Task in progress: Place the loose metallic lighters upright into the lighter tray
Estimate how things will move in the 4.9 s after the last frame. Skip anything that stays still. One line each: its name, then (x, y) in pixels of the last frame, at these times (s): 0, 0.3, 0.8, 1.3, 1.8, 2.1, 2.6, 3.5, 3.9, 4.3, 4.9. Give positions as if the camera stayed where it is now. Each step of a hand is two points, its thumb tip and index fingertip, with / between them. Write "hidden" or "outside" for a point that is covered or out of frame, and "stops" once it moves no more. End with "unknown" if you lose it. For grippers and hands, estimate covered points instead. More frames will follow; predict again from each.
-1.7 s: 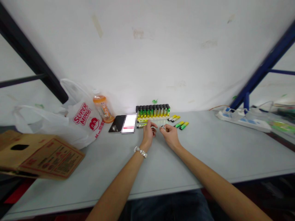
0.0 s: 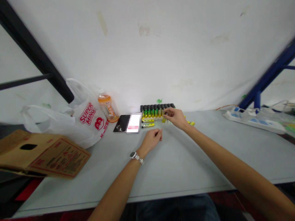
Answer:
metallic yellow lighter: (164, 118) (161, 113) (160, 113) (159, 113) hidden hidden hidden hidden hidden hidden hidden
silver and yellow lighter: (148, 125) (148, 125) (148, 125) (148, 125) (149, 125) (158, 125) (167, 127) (169, 129) stops
left hand: (163, 130)/(162, 140) (164, 132)/(163, 141) (163, 131)/(162, 139) (152, 135)/(151, 140) (152, 135)/(150, 141) (153, 133)/(151, 138) (155, 132)/(152, 138) stops
right hand: (164, 116)/(164, 114) (161, 113)/(161, 111) (160, 112)/(159, 111) (160, 115)/(157, 110) (154, 128)/(153, 126) (158, 126)/(159, 127) (165, 122)/(165, 123) (169, 121)/(167, 131) (165, 123)/(167, 130) (164, 124)/(166, 133) (165, 126)/(168, 133)

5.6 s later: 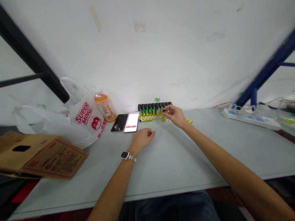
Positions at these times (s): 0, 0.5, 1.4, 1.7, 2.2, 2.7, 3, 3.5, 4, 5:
silver and yellow lighter: (164, 117) (162, 111) (161, 111) hidden hidden hidden hidden hidden hidden hidden
silver and yellow lighter: (146, 120) (146, 120) (146, 120) (146, 120) (155, 118) (165, 125) (166, 124) (166, 125) (167, 124) (159, 128)
left hand: (155, 131)/(151, 137) (154, 132)/(151, 137) (154, 132)/(151, 137) (153, 132)/(151, 137) (154, 132)/(151, 137) (154, 132)/(151, 137) (154, 131)/(151, 137) (154, 131)/(151, 137) (155, 131)/(151, 137) (159, 126)/(158, 124)
right hand: (163, 114)/(164, 111) (162, 110)/(161, 109) (159, 117)/(157, 112) (150, 123)/(147, 120) (152, 120)/(154, 120) (163, 121)/(163, 121) (166, 117)/(165, 127) (166, 118)/(163, 127) (160, 122)/(165, 127) (160, 122)/(159, 127)

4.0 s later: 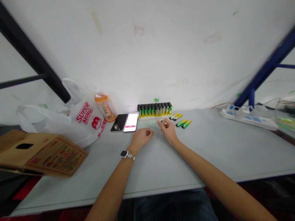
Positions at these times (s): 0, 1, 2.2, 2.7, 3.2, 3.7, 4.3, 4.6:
silver and yellow lighter: (165, 124) (157, 128) (153, 112) hidden hidden hidden hidden hidden
green and yellow lighter: (187, 124) (187, 124) (187, 124) (187, 124) (176, 125) (165, 126) (163, 123) (165, 123)
green and yellow lighter: (182, 123) (182, 123) (182, 123) (182, 123) (172, 125) (161, 128) (155, 125) (157, 126)
silver and yellow lighter: (178, 117) (178, 117) (178, 117) (178, 117) (171, 120) (162, 123) (156, 122) (158, 123)
silver and yellow lighter: (174, 116) (174, 116) (174, 116) (174, 116) (167, 118) (160, 120) (155, 121) (157, 120)
left hand: (153, 131)/(150, 137) (157, 125)/(156, 123) (153, 111)/(156, 110) (173, 123)/(177, 117) (183, 127)/(183, 118) (164, 129)/(165, 120) (152, 129)/(152, 127) (154, 129)/(153, 127)
right hand: (158, 121)/(163, 127) (158, 122)/(158, 127) (156, 124)/(156, 127) (177, 122)/(176, 121) (179, 121)/(176, 116) (167, 130)/(162, 118) (160, 124)/(159, 122) (160, 121)/(163, 128)

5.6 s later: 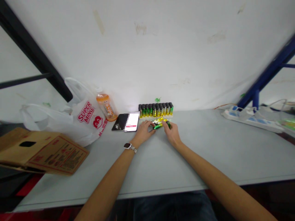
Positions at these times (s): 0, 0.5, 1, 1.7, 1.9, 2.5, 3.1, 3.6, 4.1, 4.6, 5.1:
green and yellow lighter: (169, 125) (169, 125) (168, 123) (165, 113) (165, 112) hidden hidden hidden hidden hidden hidden
left hand: (154, 130)/(154, 127) (155, 130)/(154, 127) (155, 130)/(154, 126) (154, 130)/(156, 127) (155, 130)/(156, 127) (155, 128)/(156, 128) (159, 123)/(159, 123) (156, 118)/(158, 131) stops
right hand: (163, 122)/(166, 130) (165, 124)/(165, 130) (163, 121)/(163, 121) (165, 111)/(165, 109) (165, 111)/(164, 110) (164, 124)/(161, 118) (156, 128)/(157, 129) (159, 127)/(160, 136) (160, 125)/(161, 136) (165, 121)/(160, 135) (164, 122)/(160, 135)

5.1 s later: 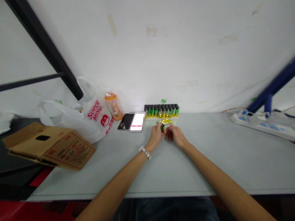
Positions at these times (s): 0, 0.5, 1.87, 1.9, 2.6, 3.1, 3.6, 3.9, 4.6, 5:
green and yellow lighter: (162, 128) (158, 126) (152, 112) (152, 112) hidden hidden hidden hidden hidden hidden
silver and yellow lighter: (168, 123) (168, 123) (168, 123) (168, 123) (168, 123) (176, 128) (177, 129) (177, 129) stops
left hand: (161, 121)/(164, 132) (163, 122)/(161, 121) (152, 114)/(158, 111) (152, 114)/(158, 110) (155, 127)/(159, 127) (159, 132)/(164, 134) stops
right hand: (171, 123)/(166, 136) (170, 122)/(164, 135) (167, 127)/(165, 126) (167, 127)/(166, 125) (166, 122)/(167, 123) (173, 120)/(171, 132) (174, 122)/(172, 132) (174, 119)/(168, 128) (168, 127)/(170, 133) (169, 126)/(171, 133)

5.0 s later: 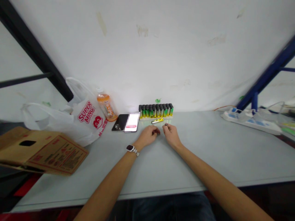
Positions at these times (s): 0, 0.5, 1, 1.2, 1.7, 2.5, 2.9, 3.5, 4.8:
silver and yellow lighter: (167, 126) (162, 129) (148, 115) (147, 113) (148, 112) hidden hidden hidden hidden
silver and yellow lighter: (158, 121) (158, 121) (158, 121) (158, 121) (158, 121) (156, 122) (157, 124) (166, 124) (166, 125)
left hand: (154, 133)/(159, 135) (161, 126)/(160, 124) (149, 114)/(149, 111) (149, 112)/(150, 110) (150, 112)/(151, 112) (148, 122)/(150, 120) (152, 131)/(154, 133) stops
right hand: (163, 126)/(165, 132) (164, 122)/(161, 122) (163, 122)/(161, 120) (161, 124)/(159, 121) (161, 124)/(158, 123) (159, 125)/(156, 121) (159, 126)/(159, 125) (164, 122)/(165, 130) (163, 124)/(166, 131)

